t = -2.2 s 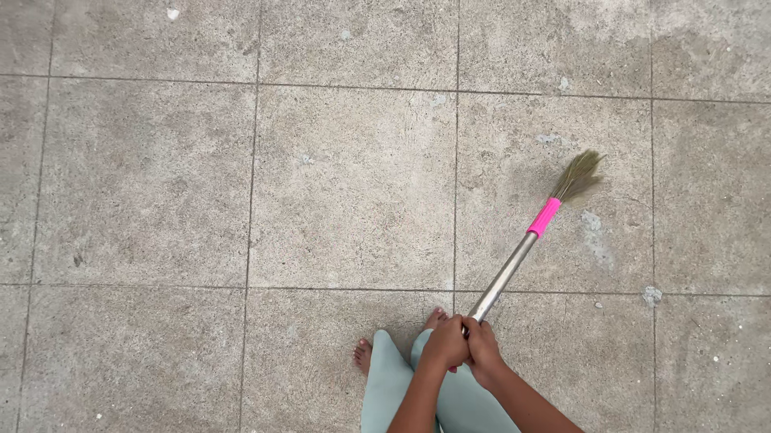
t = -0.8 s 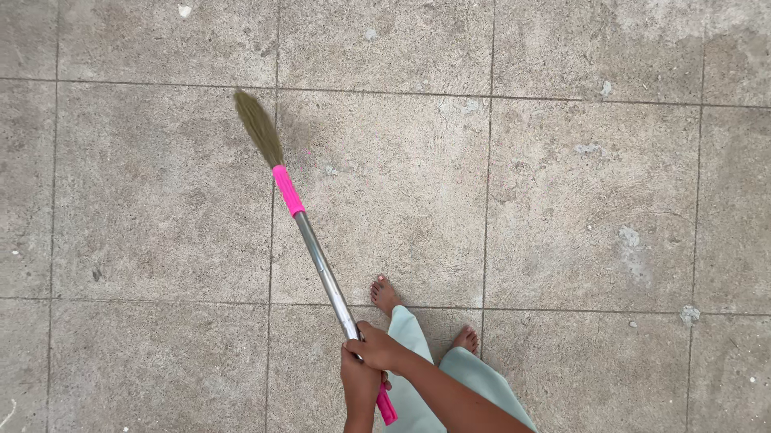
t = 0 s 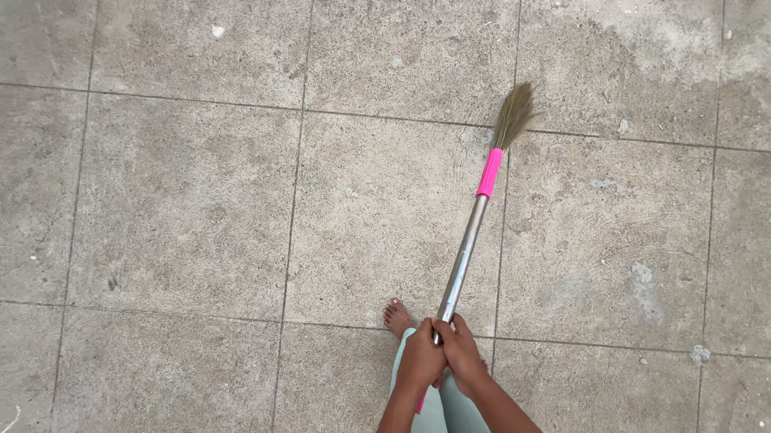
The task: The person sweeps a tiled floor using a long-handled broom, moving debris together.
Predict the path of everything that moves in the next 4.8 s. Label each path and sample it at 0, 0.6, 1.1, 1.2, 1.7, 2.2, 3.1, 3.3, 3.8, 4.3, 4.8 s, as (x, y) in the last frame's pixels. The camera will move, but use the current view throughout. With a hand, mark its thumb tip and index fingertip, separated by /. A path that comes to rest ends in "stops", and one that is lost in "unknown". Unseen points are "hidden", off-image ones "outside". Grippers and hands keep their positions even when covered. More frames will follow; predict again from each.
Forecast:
grass broom with metal and pink handle: (472, 229) (315, 216) (311, 208) (218, 202) (207, 146) (48, 110) (203, 111) (192, 105) (284, 117) (311, 125) (315, 116)
left hand: (444, 341)/(439, 335) (321, 303)/(317, 302) (284, 330)/(275, 313) (220, 331)/(198, 312) (139, 228)/(153, 222) outside (142, 159)/(174, 169) outside outside (19, 67)/(50, 58) outside/(22, 67)
right hand: (436, 321)/(433, 324) (307, 292)/(307, 301) (275, 307)/(276, 311) (209, 308)/(211, 318) (295, 176)/(289, 179) (381, 142)/(380, 146) (216, 154)/(209, 164) (194, 158)/(194, 164) (302, 131)/(305, 141) (328, 170)/(324, 183) (324, 140)/(325, 150)

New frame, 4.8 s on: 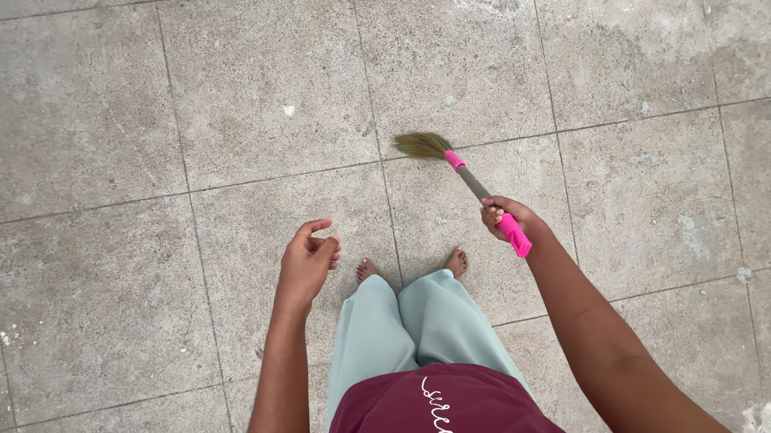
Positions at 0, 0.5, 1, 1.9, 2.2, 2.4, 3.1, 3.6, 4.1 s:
grass broom with metal and pink handle: (471, 182) (379, 171) (259, 281) (412, 247) (379, 241) (375, 205) (331, 217) (403, 382) (329, 288)
left hand: (336, 237)/(330, 222) (391, 226)/(382, 246) (295, 315)/(291, 320) (390, 337)/(385, 321) (362, 284)/(353, 277) (367, 259)/(361, 253) (322, 271)/(317, 268) (356, 418)/(351, 416) (300, 317)/(295, 320)
right hand: (485, 199)/(488, 207) (397, 216)/(399, 228) (331, 288)/(328, 299) (533, 246)/(522, 250) (539, 243)/(528, 246) (523, 250)/(514, 253) (486, 298)/(476, 299) (513, 372)/(504, 368) (482, 410)/(474, 400)

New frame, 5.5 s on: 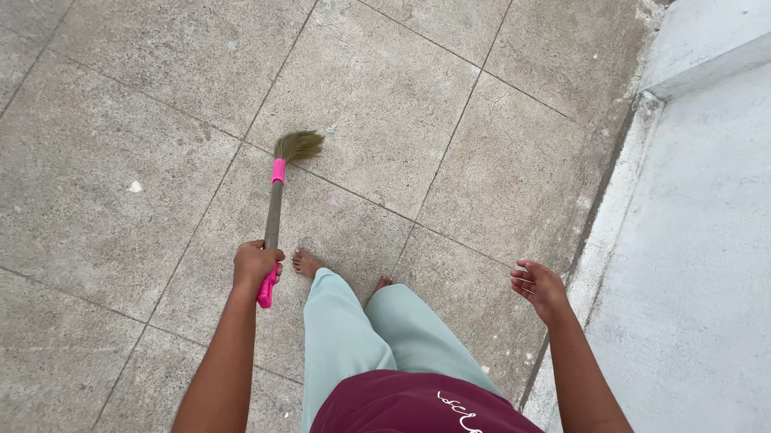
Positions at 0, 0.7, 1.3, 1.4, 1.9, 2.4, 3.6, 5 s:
grass broom with metal and pink handle: (275, 206) (482, 289) (310, 163) (361, 174) (468, 185) (353, 85) (467, 72) (491, 26)
left hand: (282, 257)/(279, 257) (448, 326)/(449, 319) (323, 221)/(314, 213) (358, 228)/(352, 219) (443, 221)/(444, 217) (358, 140)/(348, 132) (452, 118)/(441, 102) (478, 51)/(472, 57)
right hand: (529, 267)/(520, 266) (549, 286)/(538, 284) (549, 280)/(538, 278) (539, 267)/(528, 266) (504, 192)/(494, 192) (524, 208)/(513, 208) (605, 126)/(594, 130) (576, 35)/(565, 41)

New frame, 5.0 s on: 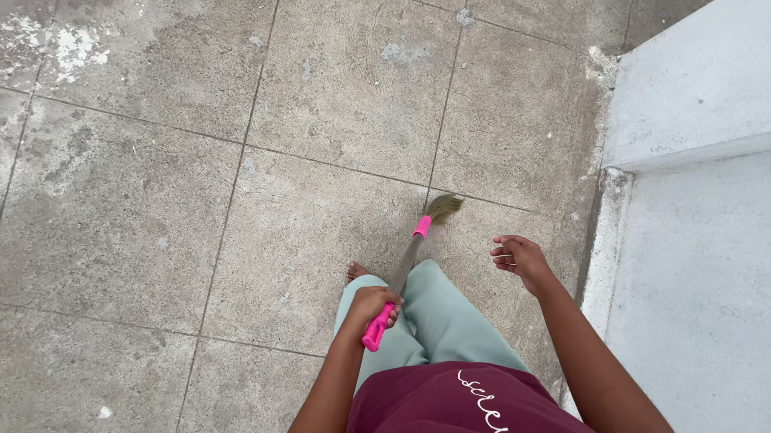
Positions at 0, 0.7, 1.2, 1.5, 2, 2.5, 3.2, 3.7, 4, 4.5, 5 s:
grass broom with metal and pink handle: (410, 256) (409, 253) (317, 202) (348, 221) (371, 212) (334, 215) (230, 207) (300, 240) (200, 191) (201, 286) (286, 212)
left hand: (398, 299)/(396, 295) (391, 316)/(389, 319) (337, 238)/(334, 242) (363, 294)/(359, 293) (357, 246)/(357, 251) (349, 289)/(344, 289) (248, 251)/(249, 253) (277, 318)/(284, 302) (213, 246)/(210, 242) (267, 351)/(275, 361) (355, 230)/(357, 233)
right hand: (505, 242)/(495, 242) (505, 188)/(496, 192) (514, 174)/(507, 178) (513, 179)/(507, 184) (523, 165)/(516, 169) (513, 171)/(508, 176) (485, 158)/(480, 164) (437, 137)/(431, 143) (440, 133)/(433, 137) (362, 105)/(362, 113) (273, 57)/(276, 67)

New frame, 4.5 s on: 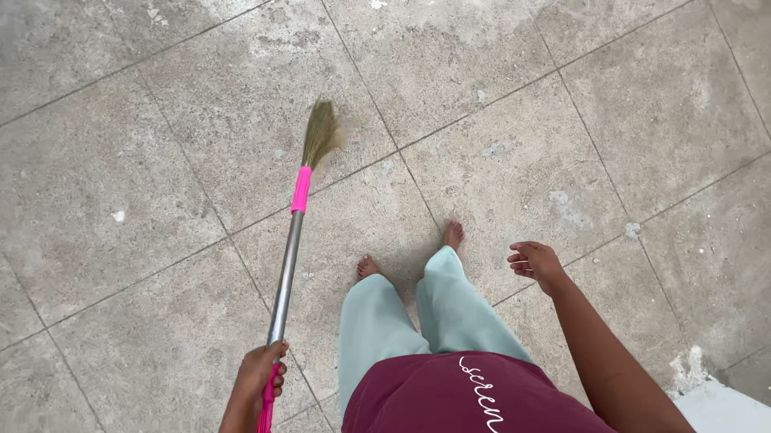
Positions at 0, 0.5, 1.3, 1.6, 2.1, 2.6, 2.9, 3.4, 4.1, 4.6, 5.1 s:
grass broom with metal and pink handle: (292, 248) (389, 250) (299, 334) (384, 207) (302, 238) (356, 183) (349, 161) (245, 256) (225, 164) (232, 80) (93, 82)
left hand: (285, 345)/(282, 356) (421, 319)/(419, 322) (360, 341)/(364, 348) (418, 266)/(417, 268) (362, 309)/(360, 319) (385, 243)/(379, 243) (362, 244)/(353, 243) (311, 285)/(316, 288) (284, 225)/(275, 235) (250, 134)/(247, 136) (131, 157)/(127, 162)
right hand: (520, 247)/(512, 249) (502, 159)/(495, 164) (506, 141)/(499, 147) (494, 123)/(487, 129) (455, 114)/(450, 121) (434, 104)/(429, 111) (397, 97)/(392, 104) (369, 62)/(368, 71) (345, 9)/(344, 20) outside outside

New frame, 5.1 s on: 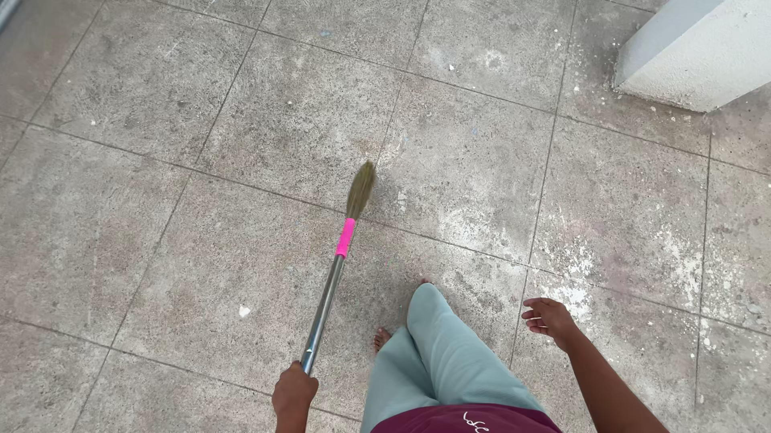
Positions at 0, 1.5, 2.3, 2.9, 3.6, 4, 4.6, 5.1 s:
grass broom with metal and pink handle: (331, 285) (330, 160) (366, 84) outside outside outside outside outside
left hand: (308, 380)/(300, 373) (257, 197)/(261, 196) (316, 101)/(318, 102) (249, 27)/(245, 34) outside outside outside outside
right hand: (529, 301)/(521, 303) (463, 121)/(457, 129) (447, 73)/(442, 82) (457, 19)/(451, 27) outside outside outside outside

